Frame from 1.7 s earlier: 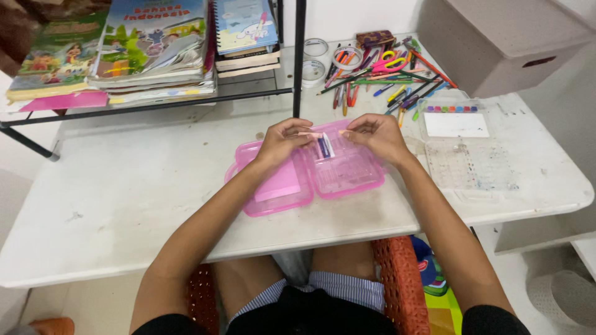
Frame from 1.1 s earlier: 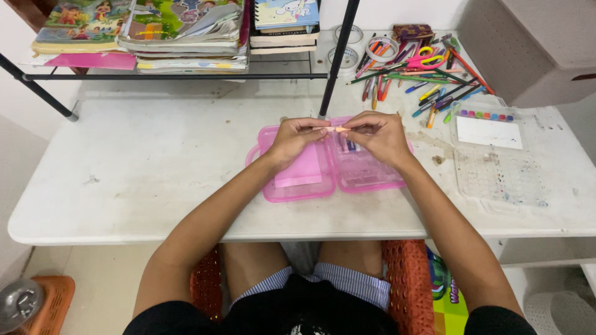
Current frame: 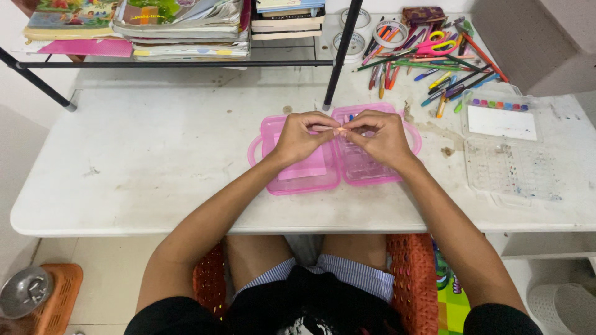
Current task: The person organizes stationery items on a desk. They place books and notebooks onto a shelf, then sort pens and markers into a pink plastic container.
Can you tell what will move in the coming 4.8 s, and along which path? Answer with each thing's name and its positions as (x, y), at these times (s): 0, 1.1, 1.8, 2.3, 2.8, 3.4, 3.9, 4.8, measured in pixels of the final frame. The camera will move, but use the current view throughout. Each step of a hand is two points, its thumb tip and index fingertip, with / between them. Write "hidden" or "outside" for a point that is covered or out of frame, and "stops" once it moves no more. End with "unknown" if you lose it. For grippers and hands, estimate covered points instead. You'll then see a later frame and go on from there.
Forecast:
peach crayon: (340, 130) (369, 123) (361, 128) stops
left hand: (337, 133)/(338, 127) (358, 104)/(361, 98) (352, 115)/(359, 113) stops
right hand: (345, 135)/(345, 125) (369, 119)/(371, 114) (363, 122)/(366, 118) (363, 126)/(363, 119) (370, 133)/(362, 124) (368, 115)/(365, 108) (366, 116)/(365, 109) (375, 114)/(364, 110)

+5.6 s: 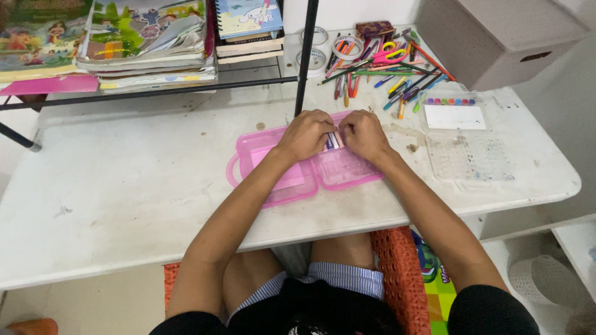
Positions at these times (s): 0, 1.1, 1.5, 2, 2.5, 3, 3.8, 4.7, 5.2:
dark blue crayon: (384, 81) (384, 81) (384, 81) (381, 90) (361, 109) (342, 129) (341, 131) stops
left hand: (325, 135)/(335, 130) (357, 102)/(355, 100) (377, 92)/(371, 90) (366, 89)/(365, 89) (348, 105)/(346, 102) (326, 128)/(330, 120) (322, 135)/(338, 125) (327, 139)/(340, 132) (338, 142)/(339, 123)
right hand: (348, 126)/(343, 127) (397, 100)/(392, 95) (394, 99)/(389, 95) (392, 98)/(390, 89) (367, 113)/(365, 104) (346, 135)/(346, 128) (344, 136)/(344, 134) (348, 139)/(344, 134) (349, 141)/(346, 134)

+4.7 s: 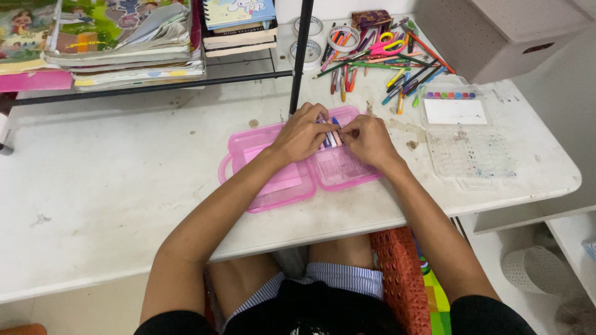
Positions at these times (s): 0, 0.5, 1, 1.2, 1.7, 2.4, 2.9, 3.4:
teal crayon: (390, 97) (390, 97) (390, 97) (390, 97) (390, 97) (389, 91) (363, 110) (347, 122)
left hand: (324, 136)/(338, 129) (336, 139)/(337, 120) (336, 138)/(336, 122) (338, 132)/(334, 119) (378, 101)/(370, 93) (377, 97)/(375, 94) (352, 110)/(348, 107) (330, 130)/(333, 118)
right hand: (346, 136)/(342, 130) (347, 138)/(344, 130) (350, 133)/(348, 127) (378, 112)/(376, 107) (408, 105)/(407, 102) (412, 104)/(408, 93) (372, 116)/(372, 107) (351, 127)/(353, 121)

